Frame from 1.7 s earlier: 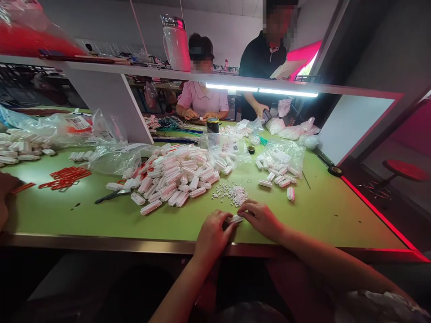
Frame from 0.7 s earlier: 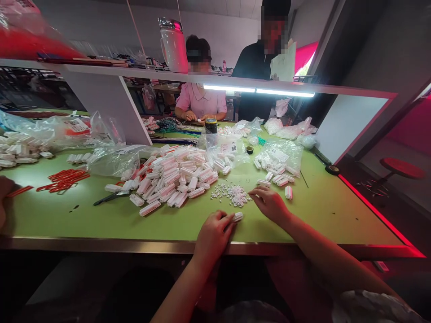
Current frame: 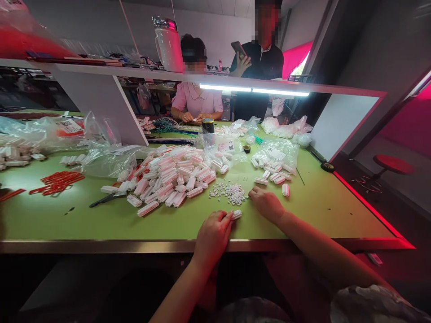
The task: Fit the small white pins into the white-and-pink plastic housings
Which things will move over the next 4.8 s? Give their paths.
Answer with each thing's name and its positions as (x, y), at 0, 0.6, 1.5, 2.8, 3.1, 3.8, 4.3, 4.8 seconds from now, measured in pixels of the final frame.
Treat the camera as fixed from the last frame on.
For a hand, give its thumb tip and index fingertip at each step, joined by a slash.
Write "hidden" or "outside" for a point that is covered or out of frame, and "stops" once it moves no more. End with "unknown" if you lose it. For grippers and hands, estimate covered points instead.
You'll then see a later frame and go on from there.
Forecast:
left hand: (231, 220)/(234, 213) (230, 221)/(237, 212) (230, 219)/(231, 214) (229, 219)/(231, 204) stops
right hand: (253, 196)/(252, 201) (243, 201)/(242, 202) (239, 211)/(239, 215) (246, 195)/(245, 195) (238, 207)/(237, 209) (237, 212)/(237, 214) stops

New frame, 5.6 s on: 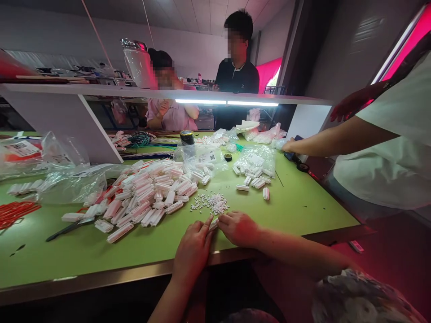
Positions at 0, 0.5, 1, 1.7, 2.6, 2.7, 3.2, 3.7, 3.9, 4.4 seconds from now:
left hand: (210, 230)/(213, 217) (208, 232)/(219, 220) (214, 231)/(216, 218) (208, 228)/(209, 232) (213, 231)/(214, 227) (213, 230)/(214, 227) (213, 231)/(214, 227) (213, 230)/(214, 227) (214, 230)/(215, 220) (215, 233)/(219, 223)
right hand: (220, 229)/(220, 229) (239, 190)/(237, 191) (232, 205)/(231, 206) (212, 223)/(212, 228) (222, 220)/(220, 224) (222, 220)/(220, 224) (220, 223)/(217, 227) (218, 227)/(217, 229) (222, 219)/(217, 222) (230, 208)/(226, 209)

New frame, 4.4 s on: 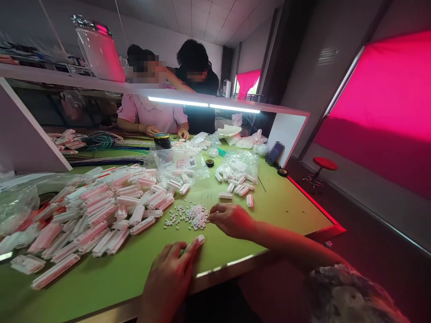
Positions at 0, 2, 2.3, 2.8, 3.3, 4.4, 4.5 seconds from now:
left hand: (195, 253)/(200, 239) (190, 259)/(196, 240) (186, 254)/(197, 238) (192, 250)/(195, 232) (193, 248)/(193, 245) (194, 249)/(201, 236) (194, 249)/(198, 235)
right hand: (212, 220)/(208, 222) (238, 180)/(232, 175) (215, 218)/(212, 221) (213, 216)/(210, 218) (199, 236)/(195, 242) (198, 223)/(198, 230) (198, 227)/(197, 233)

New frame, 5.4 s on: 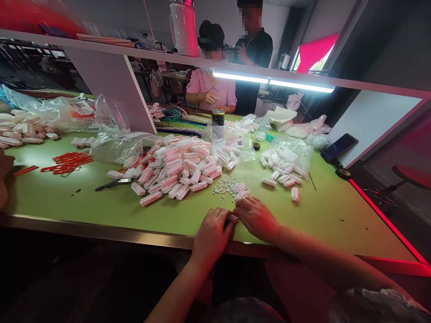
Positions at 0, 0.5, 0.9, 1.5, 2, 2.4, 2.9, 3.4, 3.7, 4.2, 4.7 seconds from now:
white-and-pink plastic housing: (233, 216) (235, 213) (236, 218) (238, 224) (234, 217) stops
left hand: (234, 219)/(232, 217) (231, 213)/(244, 204) (236, 214)/(242, 214) (232, 223)/(237, 221) (229, 223)/(231, 215) (230, 222)/(231, 214) (230, 222)/(231, 214) (229, 223)/(233, 211) (224, 226)/(237, 213) (224, 226)/(235, 214) (230, 223)/(232, 215)
right hand: (235, 215)/(233, 216) (255, 193)/(252, 195) (252, 192)/(250, 192) (257, 191)/(254, 194) (239, 209)/(241, 211) (240, 210)/(238, 214) (239, 212)/(235, 216) (243, 210)/(235, 209) (252, 192)/(247, 193) (253, 199)/(251, 202) (244, 211)/(243, 214)

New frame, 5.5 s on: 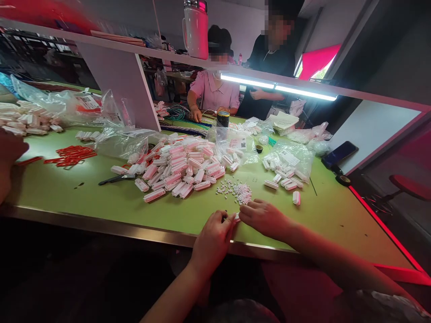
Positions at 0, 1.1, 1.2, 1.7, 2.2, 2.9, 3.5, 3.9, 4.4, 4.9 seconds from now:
right hand: (242, 217)/(245, 220) (259, 193)/(257, 196) (258, 196)/(255, 199) (254, 200)/(252, 203) (242, 213)/(240, 214) (252, 203)/(244, 203) (254, 195)/(252, 196) (254, 195)/(252, 198) (240, 212)/(238, 214) (243, 202)/(240, 206)

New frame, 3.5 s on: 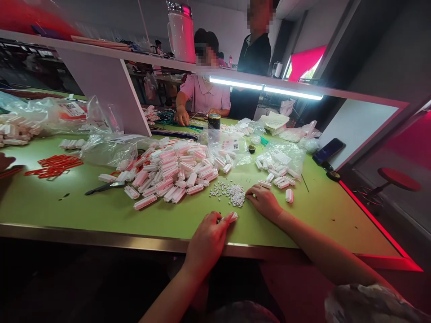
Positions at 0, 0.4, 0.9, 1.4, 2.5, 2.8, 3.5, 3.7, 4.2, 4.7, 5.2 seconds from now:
white-and-pink plastic housing: (231, 217) (230, 218) (232, 217) (236, 224) (231, 220) (231, 220) (230, 220) (229, 220) (229, 222) (223, 215) (192, 154)
left hand: (224, 225)/(234, 213) (227, 224)/(228, 212) (228, 225)/(233, 216) (231, 230)/(237, 221) (228, 224)/(230, 219) (228, 225)/(230, 219) (229, 225)/(230, 219) (229, 225)/(229, 219) (222, 229)/(230, 220) (216, 221)/(221, 213) (197, 158)/(199, 156)
right hand: (248, 195)/(246, 197) (247, 196)/(246, 199) (233, 213)/(231, 216) (236, 204)/(233, 208) (233, 212)/(234, 218) (236, 215)/(232, 220) (239, 225)/(234, 224) (240, 228)/(234, 226) (240, 229)/(229, 220) (255, 191)/(251, 187) (263, 190)/(258, 189)

